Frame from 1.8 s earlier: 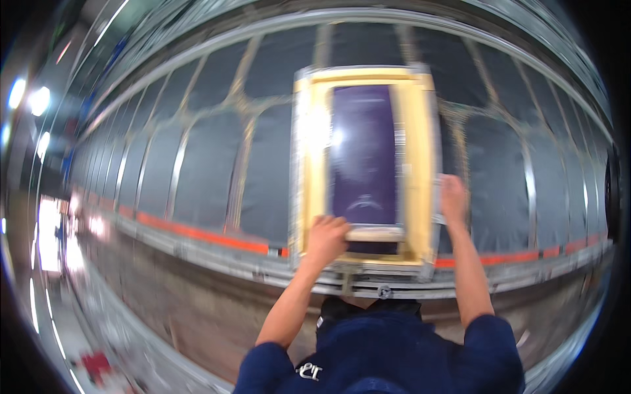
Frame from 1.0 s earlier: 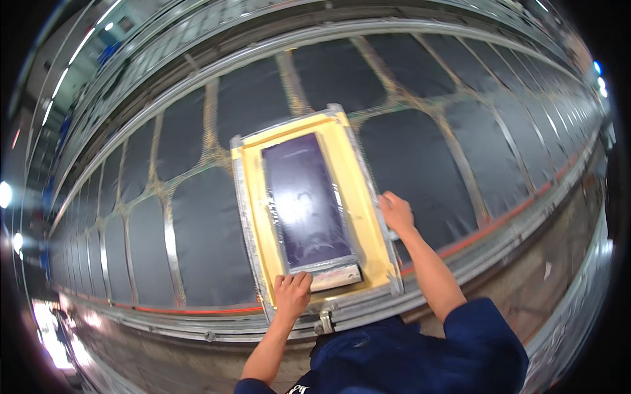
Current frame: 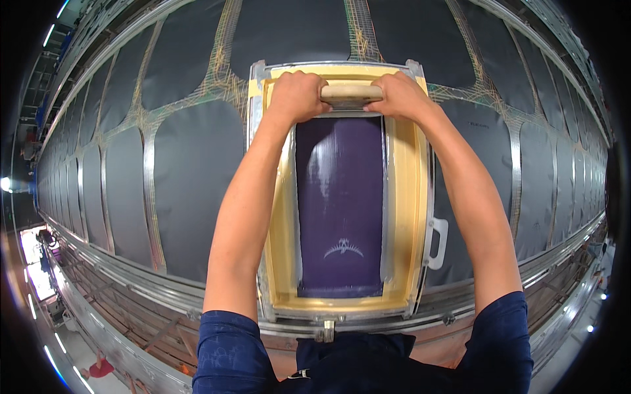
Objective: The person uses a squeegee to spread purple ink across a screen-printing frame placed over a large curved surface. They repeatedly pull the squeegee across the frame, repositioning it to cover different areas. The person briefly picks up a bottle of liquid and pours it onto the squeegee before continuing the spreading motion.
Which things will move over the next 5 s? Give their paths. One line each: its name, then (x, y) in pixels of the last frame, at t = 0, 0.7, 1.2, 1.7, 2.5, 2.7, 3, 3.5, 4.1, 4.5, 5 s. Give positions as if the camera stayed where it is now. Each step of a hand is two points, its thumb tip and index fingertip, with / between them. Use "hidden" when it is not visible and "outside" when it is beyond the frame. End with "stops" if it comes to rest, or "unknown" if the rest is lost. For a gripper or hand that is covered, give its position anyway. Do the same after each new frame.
yellow screen-printing frame with purple mesh: (340, 192) (340, 192) (340, 192) (340, 192) (351, 188) (349, 194) (252, 189) (230, 195) (228, 200) stops
wooden-handled squeegee: (347, 93) (358, 271) (353, 87) (359, 153) (357, 282) (350, 293) (246, 279) (221, 294) (210, 134) (209, 110) (217, 241)
left hand: (329, 109)/(320, 95) (332, 274)/(329, 271) (334, 102)/(325, 89) (338, 165)/(328, 155) (329, 283)/(331, 280) (319, 295)/(324, 287) (226, 281)/(228, 273) (205, 295)/(206, 288) (192, 143)/(192, 136) (198, 125)/(195, 113) (201, 246)/(199, 239)
right hand: (369, 110)/(378, 101) (381, 274)/(382, 265) (375, 103)/(378, 91) (379, 169)/(384, 157) (445, 206)/(448, 209) (455, 212)/(457, 216) (337, 214)/(343, 216) (291, 212)/(299, 216) (222, 150)/(229, 132) (225, 118)/(232, 109) (237, 248)/(236, 242)

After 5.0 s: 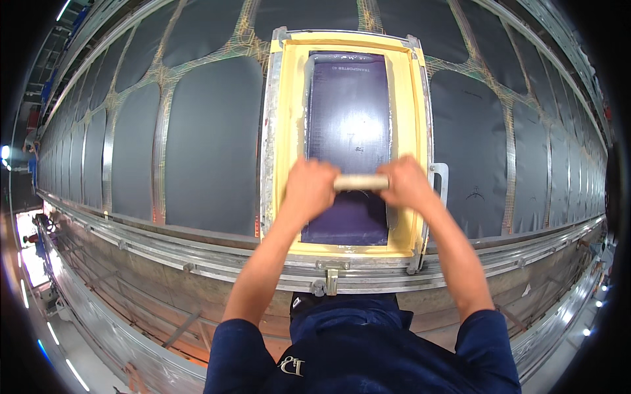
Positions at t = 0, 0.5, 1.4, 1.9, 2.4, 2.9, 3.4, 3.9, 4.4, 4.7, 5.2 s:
yellow screen-printing frame with purple mesh: (347, 146) (347, 146) (347, 146) (348, 139) (339, 129) (227, 136) (236, 140) (228, 142) stops
wooden-handled squeegee: (358, 182) (356, 113) (361, 122) (357, 224) (337, 227) (207, 228) (212, 189) (216, 61) (218, 83) (211, 191) (211, 113)
left hand: (331, 189)/(333, 180) (336, 120)/(332, 111) (340, 132)/(337, 123) (329, 230)/(329, 219) (303, 236)/(307, 225) (187, 234)/(187, 224) (191, 199)/(194, 187) (202, 72)/(200, 66) (204, 95)/(200, 89) (196, 194)/(193, 191) (196, 121)/(194, 116)
right hand: (381, 190)/(382, 182) (378, 122)/(383, 114) (381, 135)/(384, 125) (420, 158)/(430, 145) (441, 146)/(440, 150) (295, 138)/(300, 139) (296, 151)/(303, 154) (226, 65)/(234, 50) (233, 91)/(240, 82) (228, 198)/(230, 190) (230, 118)/(234, 109)

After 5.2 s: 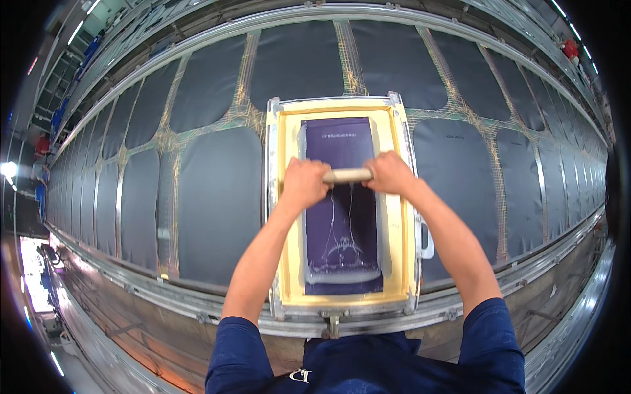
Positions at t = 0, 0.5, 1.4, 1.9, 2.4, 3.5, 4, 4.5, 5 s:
yellow screen-printing frame with purple mesh: (341, 204) (341, 204) (343, 202) (335, 190) (236, 198) (236, 207) stops
wooden-handled squeegee: (345, 176) (341, 103) (355, 277) (341, 284) (223, 287) (222, 122) (220, 184) (221, 249) (224, 118)
left hand: (328, 184)/(325, 179) (328, 115)/(320, 107) (334, 284)/(331, 278) (313, 292)/(315, 286) (206, 291)/(206, 285) (210, 133)/(207, 125) (210, 192)/(204, 186) (206, 251)/(203, 246) (213, 131)/(209, 122)
right hand: (366, 182)/(369, 174) (358, 115)/(357, 104) (402, 220)/(412, 206) (426, 196)/(429, 197) (293, 206)/(300, 208) (230, 130)/(239, 119) (231, 192)/(237, 182) (234, 254)/(235, 247) (234, 127)/(240, 116)

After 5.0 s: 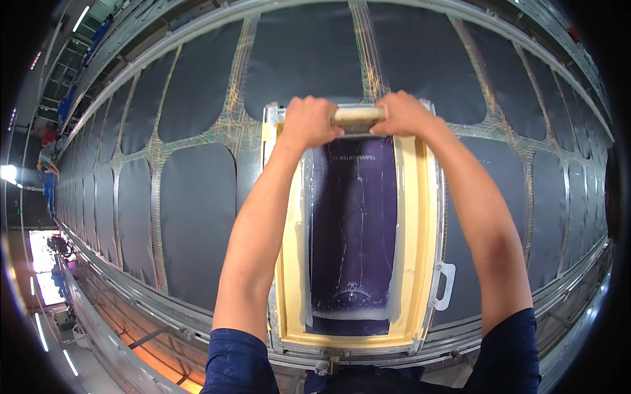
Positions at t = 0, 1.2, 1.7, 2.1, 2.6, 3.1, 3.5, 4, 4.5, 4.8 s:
yellow screen-printing frame with purple mesh: (352, 230) (365, 205) (326, 204) (229, 211) (211, 222) (212, 228) stops
wooden-handled squeegee: (356, 116) (363, 304) (323, 306) (226, 302) (215, 321) (200, 206) (198, 146) (203, 297) (204, 294) (228, 288)
left hand: (339, 132)/(329, 118) (341, 306)/(340, 304) (300, 306)/(299, 305) (214, 304)/(212, 301) (200, 321)/(200, 315) (182, 209)/(186, 200) (188, 155)/(185, 148) (192, 295)/(189, 287) (192, 284)/(203, 288) (219, 277)/(232, 283)
right hand: (376, 133)/(377, 117) (449, 221)/(453, 225) (424, 224)/(429, 228) (301, 235)/(305, 234) (274, 248)/(283, 249) (274, 268)/(283, 263) (324, 341)/(327, 331) (314, 349)/(320, 341) (308, 345)/(314, 340) (307, 346)/(314, 340)

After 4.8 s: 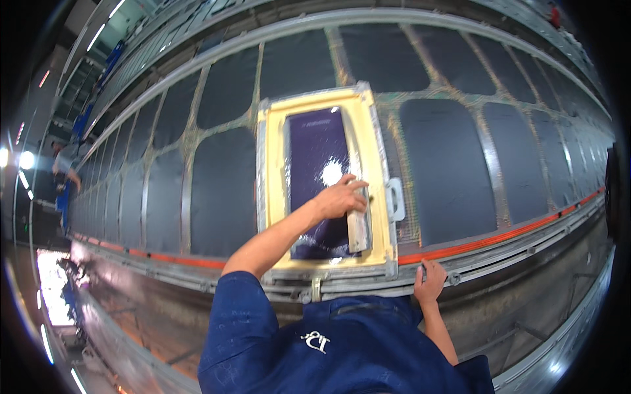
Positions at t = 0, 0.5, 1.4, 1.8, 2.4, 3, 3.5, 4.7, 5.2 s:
wooden-handled squeegee: (356, 219) (290, 216) (278, 158) (294, 146) (323, 137) (315, 100) (326, 175) (319, 109) (331, 227)
left hand: (347, 210)/(361, 212) (291, 235)/(282, 234) (283, 170)/(275, 171) (296, 160)/(286, 160) (308, 140)/(308, 135) (303, 111)/(299, 104) (309, 183)/(307, 178) (307, 118)/(302, 112) (311, 233)/(310, 227)
right hand: (418, 269)/(423, 261) (417, 269)/(421, 261) (419, 271)/(423, 264) (421, 275)/(425, 267) (411, 196)/(413, 184) (333, 106)/(334, 100) (346, 178)/(345, 171) (338, 116)/(340, 110) (353, 229)/(350, 219)

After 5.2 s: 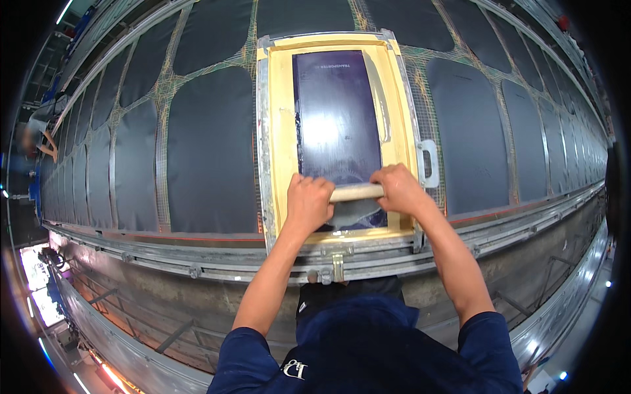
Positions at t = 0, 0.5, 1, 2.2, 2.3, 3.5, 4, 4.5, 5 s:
yellow screen-printing frame with purple mesh: (339, 141) (339, 137) (278, 134) (227, 150) stops
wooden-handled squeegee: (353, 193) (354, 216) (275, 217) (216, 94) (215, 91) (217, 209) (215, 64) (212, 96) (214, 217)
left hand: (328, 200)/(328, 193) (327, 226)/(329, 212) (253, 229)/(254, 213) (198, 109)/(198, 98) (198, 101)/(198, 92) (201, 211)/(200, 204) (202, 79)/(200, 72) (201, 109)/(198, 103) (203, 224)/(202, 212)
right hand: (378, 195)/(375, 184) (430, 137)/(430, 144) (364, 134)/(367, 137) (247, 102)/(258, 88) (230, 89)/(238, 71) (233, 207)/(235, 200) (228, 71)/(234, 62) (227, 102)/(231, 94) (225, 219)/(231, 199)

